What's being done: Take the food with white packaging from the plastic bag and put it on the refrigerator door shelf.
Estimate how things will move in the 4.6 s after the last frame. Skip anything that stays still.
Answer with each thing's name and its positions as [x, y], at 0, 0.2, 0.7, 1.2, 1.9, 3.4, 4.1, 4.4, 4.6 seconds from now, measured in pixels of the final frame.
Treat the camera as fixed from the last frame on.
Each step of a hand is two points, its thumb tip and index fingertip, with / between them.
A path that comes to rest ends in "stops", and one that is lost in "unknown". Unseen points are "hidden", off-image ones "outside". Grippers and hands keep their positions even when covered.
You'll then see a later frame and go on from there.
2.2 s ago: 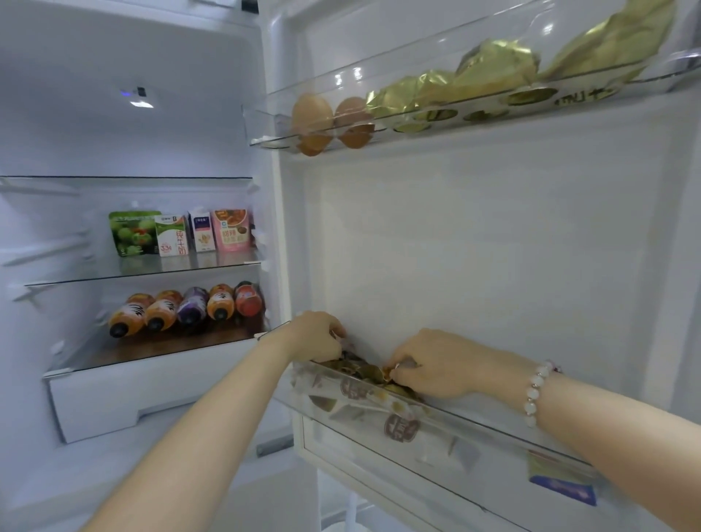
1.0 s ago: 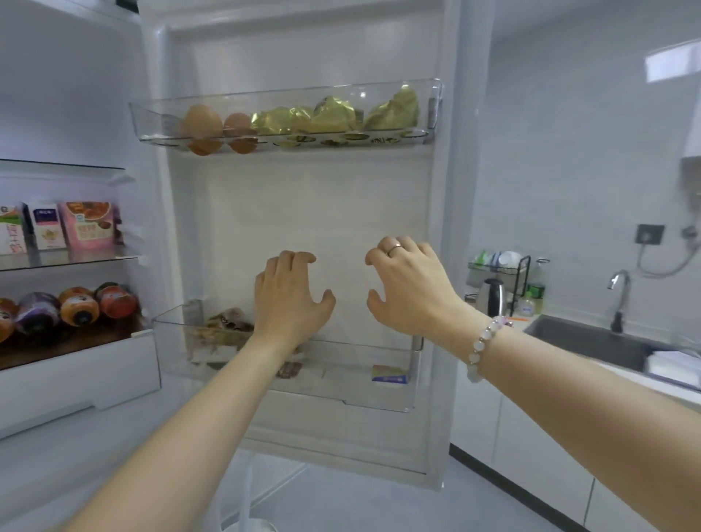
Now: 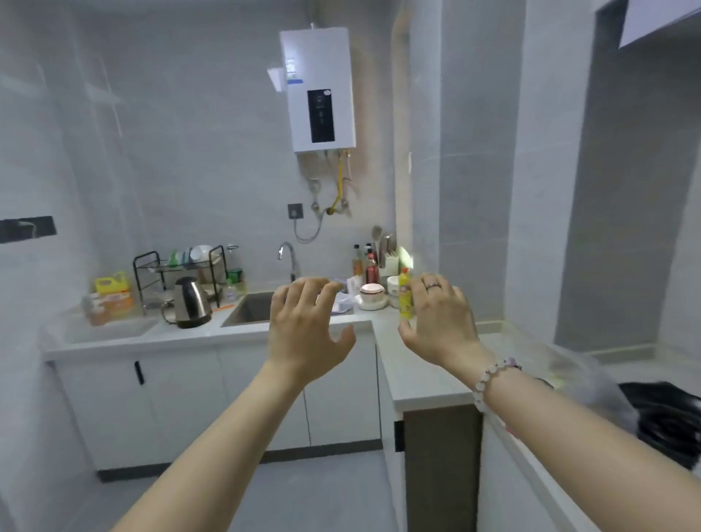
white food packet with red logo: hidden hidden hidden hidden [567, 378] [527, 374] [566, 344] [592, 348] [600, 359]
clear plastic bag with red print: [570, 384] [570, 384] [570, 384] [570, 384] [541, 385] [539, 353] stops
left hand: [348, 323]/[336, 291] [435, 333]/[422, 301] [537, 330]/[529, 308] [516, 340]/[511, 329] [537, 392]/[541, 382] [514, 364]/[527, 368] [534, 355]/[537, 361] [579, 413]/[575, 420] [583, 438]/[577, 431]
right hand: [400, 314]/[406, 286] [481, 319]/[484, 292] [584, 333]/[591, 312] [536, 337]/[544, 325] [550, 390]/[555, 384] [533, 381]/[532, 354] [572, 348]/[578, 351] [602, 355]/[607, 358] [611, 366]/[617, 369]

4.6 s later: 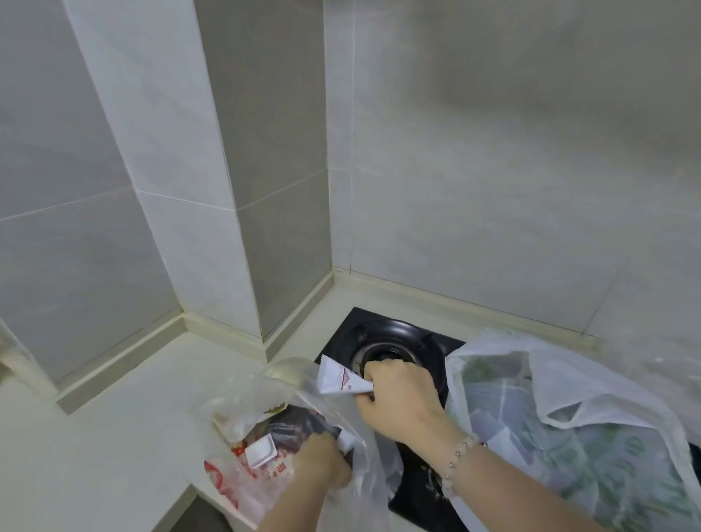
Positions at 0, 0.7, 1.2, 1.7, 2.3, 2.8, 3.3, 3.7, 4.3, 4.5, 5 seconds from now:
white food packet with red logo: [348, 381] [316, 379] [328, 365] [296, 336] outside hidden hidden hidden hidden hidden hidden
white food packet: [345, 441] [301, 412] [292, 402] [140, 367] hidden hidden hidden hidden hidden hidden hidden
left hand: [342, 456]/[329, 440] [291, 404]/[292, 402] [272, 394]/[280, 381] [122, 375]/[110, 371] unknown
right hand: [362, 383]/[373, 389] [329, 379]/[338, 382] [348, 368]/[351, 364] [279, 345]/[320, 342] outside unknown

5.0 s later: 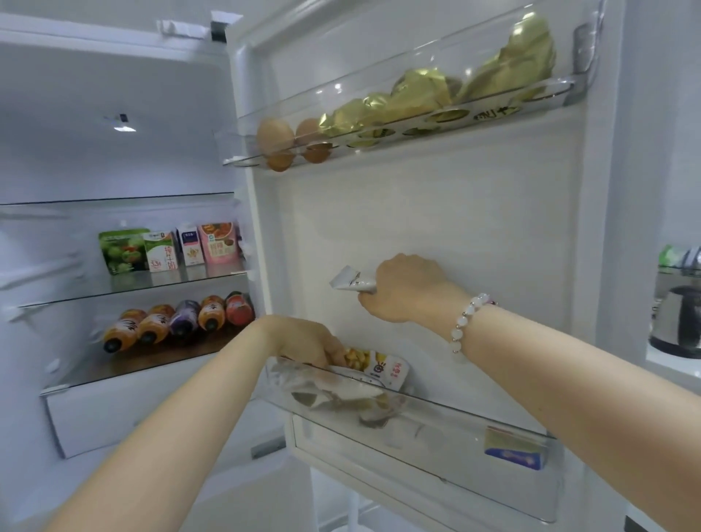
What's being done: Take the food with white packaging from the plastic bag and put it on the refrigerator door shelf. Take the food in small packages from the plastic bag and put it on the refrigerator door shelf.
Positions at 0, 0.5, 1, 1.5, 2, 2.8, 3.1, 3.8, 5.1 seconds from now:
white food packet with red logo: [357, 283] [325, 322] [324, 348] [336, 358] [361, 372] hidden hidden hidden hidden
white food packet: [367, 367] [324, 382] [324, 382] [324, 382] [324, 382] hidden hidden hidden hidden
left hand: [336, 378]/[349, 379] [317, 306]/[311, 307] [302, 331]/[289, 331] [313, 349]/[295, 343] [385, 278]/[377, 268] unknown
right hand: [365, 286]/[389, 296] [340, 330]/[359, 331] [320, 367]/[350, 365] [345, 357]/[372, 362] [384, 311]/[394, 289] unknown

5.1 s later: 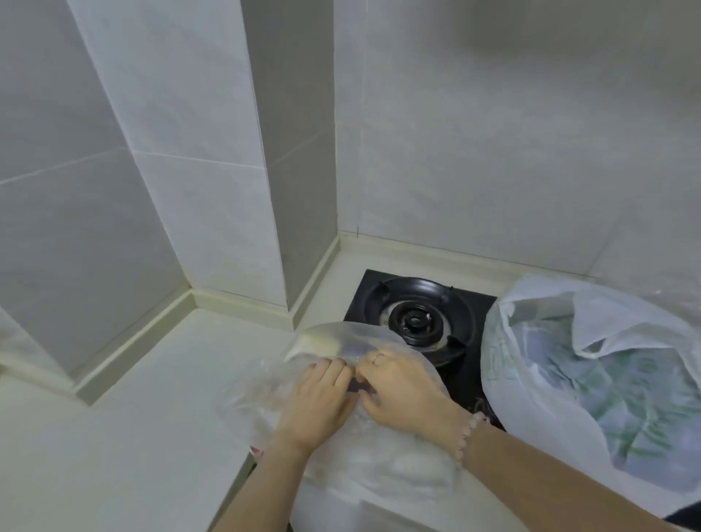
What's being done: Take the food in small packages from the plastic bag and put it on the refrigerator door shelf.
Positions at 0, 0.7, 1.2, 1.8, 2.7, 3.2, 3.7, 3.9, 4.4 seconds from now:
small white butter portion: hidden [317, 410] [320, 412] [328, 357] [388, 324] [375, 320] [266, 286] [151, 328] hidden
small white butter portion: hidden hidden hidden hidden hidden [346, 359] [195, 345] [53, 438] hidden
clear plastic bag with red print: [345, 417] [366, 408] [342, 405] [343, 408] [348, 380] [329, 393] [329, 393] [329, 393] hidden
left hand: [354, 395]/[350, 381] [330, 353]/[322, 314] [318, 406]/[319, 390] [331, 343]/[330, 355] [362, 370]/[362, 345] [344, 352]/[350, 341] [199, 343]/[204, 341] [97, 402]/[56, 432] unknown
right hand: [361, 390]/[362, 380] [397, 412]/[387, 342] [355, 373]/[348, 333] [329, 380]/[325, 330] [383, 329]/[369, 307] [376, 325]/[358, 306] [267, 286]/[250, 285] [158, 323]/[138, 325] unknown

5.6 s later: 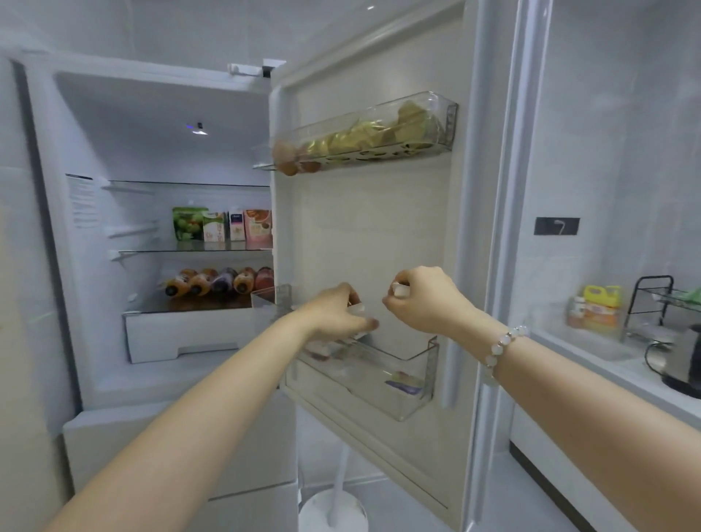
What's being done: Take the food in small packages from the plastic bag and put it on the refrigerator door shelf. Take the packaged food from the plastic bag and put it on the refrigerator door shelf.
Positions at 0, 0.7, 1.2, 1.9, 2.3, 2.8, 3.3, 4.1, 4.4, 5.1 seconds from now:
small white butter portion: [401, 290] [390, 251] [392, 258] [410, 366] [413, 365] [409, 366] [409, 366] hidden hidden hidden
small white butter portion: [356, 310] [408, 365] [416, 363] [409, 375] [409, 375] [409, 375] [409, 375] hidden hidden hidden
left hand: [375, 320]/[359, 304] [400, 382]/[400, 364] [410, 353]/[427, 344] [368, 327]/[370, 317] [357, 319]/[356, 314] [320, 278]/[314, 254] [403, 252]/[397, 228] unknown
right hand: [389, 293]/[395, 300] [371, 247]/[370, 254] [379, 255]/[382, 265] [397, 361]/[410, 348] [409, 341]/[411, 342] [369, 276]/[375, 255] [447, 265]/[460, 240] unknown

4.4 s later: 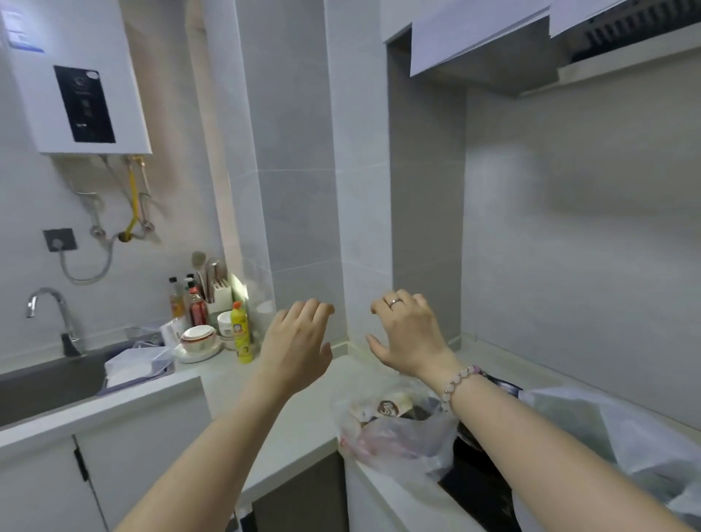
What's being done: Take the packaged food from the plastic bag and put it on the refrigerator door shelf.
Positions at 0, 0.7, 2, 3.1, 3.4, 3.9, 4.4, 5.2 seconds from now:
small orange-lidded snack cup: hidden [427, 416] [427, 416] [416, 412] [394, 370] [403, 357] [407, 383] [416, 342]
cream and gold food pouch: [389, 408] [389, 408] [389, 408] [389, 408] [389, 408] [386, 401] [390, 416] [367, 368]
clear plastic bag with red print: [394, 433] [394, 433] [400, 427] [400, 398] [395, 390] stops
left hand: [325, 360]/[326, 321] [376, 331]/[377, 306] [418, 419]/[425, 414] [420, 425]/[419, 410] [396, 382]/[396, 371] [388, 384]/[386, 392] [391, 420]/[397, 401] [360, 358]/[363, 363]
right hand: [370, 350]/[381, 324] [390, 335]/[399, 319] [441, 423]/[444, 411] [429, 420]/[428, 395] [385, 384]/[392, 365] [400, 366]/[406, 346] [408, 394]/[407, 373] [415, 352]/[417, 335]

